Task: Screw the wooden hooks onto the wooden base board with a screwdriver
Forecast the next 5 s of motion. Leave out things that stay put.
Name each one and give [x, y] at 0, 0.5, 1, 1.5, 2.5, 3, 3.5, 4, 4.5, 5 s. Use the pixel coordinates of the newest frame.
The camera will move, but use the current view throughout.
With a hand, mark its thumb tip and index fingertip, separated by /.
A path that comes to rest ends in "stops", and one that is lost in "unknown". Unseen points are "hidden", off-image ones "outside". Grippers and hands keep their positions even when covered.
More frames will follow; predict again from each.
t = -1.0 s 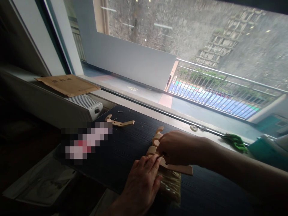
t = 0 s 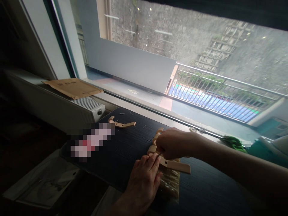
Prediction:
right hand: [166, 154]/[168, 154] [164, 155]/[162, 149] [164, 146]/[168, 149] [167, 146]/[166, 150] [164, 148]/[169, 150] [165, 145]/[169, 148] [167, 146]/[165, 148] [163, 147]/[165, 146] [163, 145]/[168, 148] [167, 146]/[167, 150]

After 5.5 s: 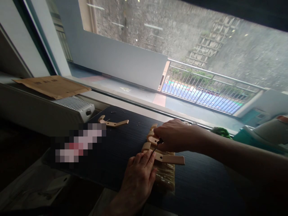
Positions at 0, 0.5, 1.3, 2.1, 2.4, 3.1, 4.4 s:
right hand: [159, 144]/[161, 144] [156, 140]/[161, 144] [158, 139]/[166, 143] [158, 140]/[165, 143] [165, 143]/[161, 144] [161, 143]/[163, 145] [158, 140]/[165, 145]

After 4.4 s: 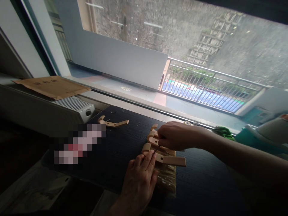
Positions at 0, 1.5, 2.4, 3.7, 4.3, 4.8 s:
right hand: [159, 142]/[166, 146] [162, 143]/[164, 146] [160, 144]/[168, 147] [158, 141]/[165, 146] [161, 144]/[159, 147] [162, 145]/[159, 148]

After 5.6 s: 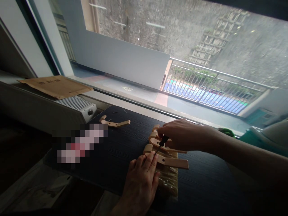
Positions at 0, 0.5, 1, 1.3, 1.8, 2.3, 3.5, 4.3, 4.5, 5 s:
black-handled screwdriver: [162, 143] [161, 144] [157, 149] [160, 148] [159, 147] [162, 143] [203, 169] [179, 160] [180, 159] [179, 162]
wooden base board with hooks: [166, 170] [166, 170] [166, 170] [166, 170] [166, 170] [166, 170] [173, 170] [170, 170] [171, 171] [172, 172]
wooden hook: [165, 161] [165, 161] [165, 161] [165, 161] [165, 161] [165, 161] [173, 164] [172, 165] [173, 165] [175, 166]
left hand: [157, 171]/[158, 155] [157, 171]/[158, 156] [157, 171]/[158, 157] [157, 170]/[159, 155] [156, 170]/[158, 154] [157, 170]/[158, 155] [157, 176]/[151, 155] [162, 169]/[160, 158] [162, 170]/[160, 160] [162, 171]/[162, 165]
right hand: [169, 144]/[164, 144] [163, 143]/[169, 145] [163, 146]/[161, 150] [160, 143]/[168, 147] [164, 144]/[165, 148] [164, 146]/[161, 143] [204, 180]/[198, 172] [181, 169]/[177, 163] [180, 167]/[176, 163] [183, 171]/[176, 159]

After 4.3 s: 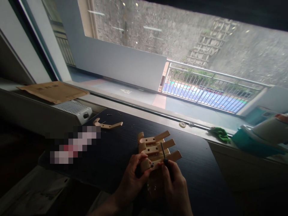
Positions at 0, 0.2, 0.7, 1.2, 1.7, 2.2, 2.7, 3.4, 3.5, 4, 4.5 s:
black-handled screwdriver: [165, 158] [166, 157] [166, 160] [164, 168] [164, 172] [170, 167] [177, 160] [157, 161] [156, 160] [155, 161] [152, 162]
wooden base board with hooks: [156, 167] [156, 168] [157, 169] [158, 166] [158, 167] [157, 168] [158, 172] [157, 175] stops
left hand: [149, 167]/[147, 157] [148, 168]/[147, 159] [149, 169]/[148, 163] stops
right hand: [165, 166]/[163, 161] [164, 164]/[162, 161] [168, 168]/[164, 158] [172, 175]/[164, 165] [170, 179]/[163, 169] unknown

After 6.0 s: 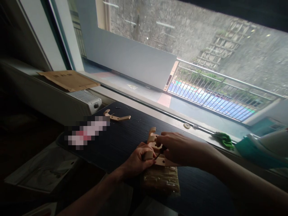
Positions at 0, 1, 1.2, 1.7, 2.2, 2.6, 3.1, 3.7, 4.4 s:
right hand: [168, 150]/[160, 151] [167, 150]/[167, 151] [164, 150]/[166, 149] [162, 149]/[167, 153] [166, 151]/[163, 150] [162, 148]/[163, 149] [169, 148]/[165, 150] [170, 144]/[165, 148] [168, 145]/[164, 149]

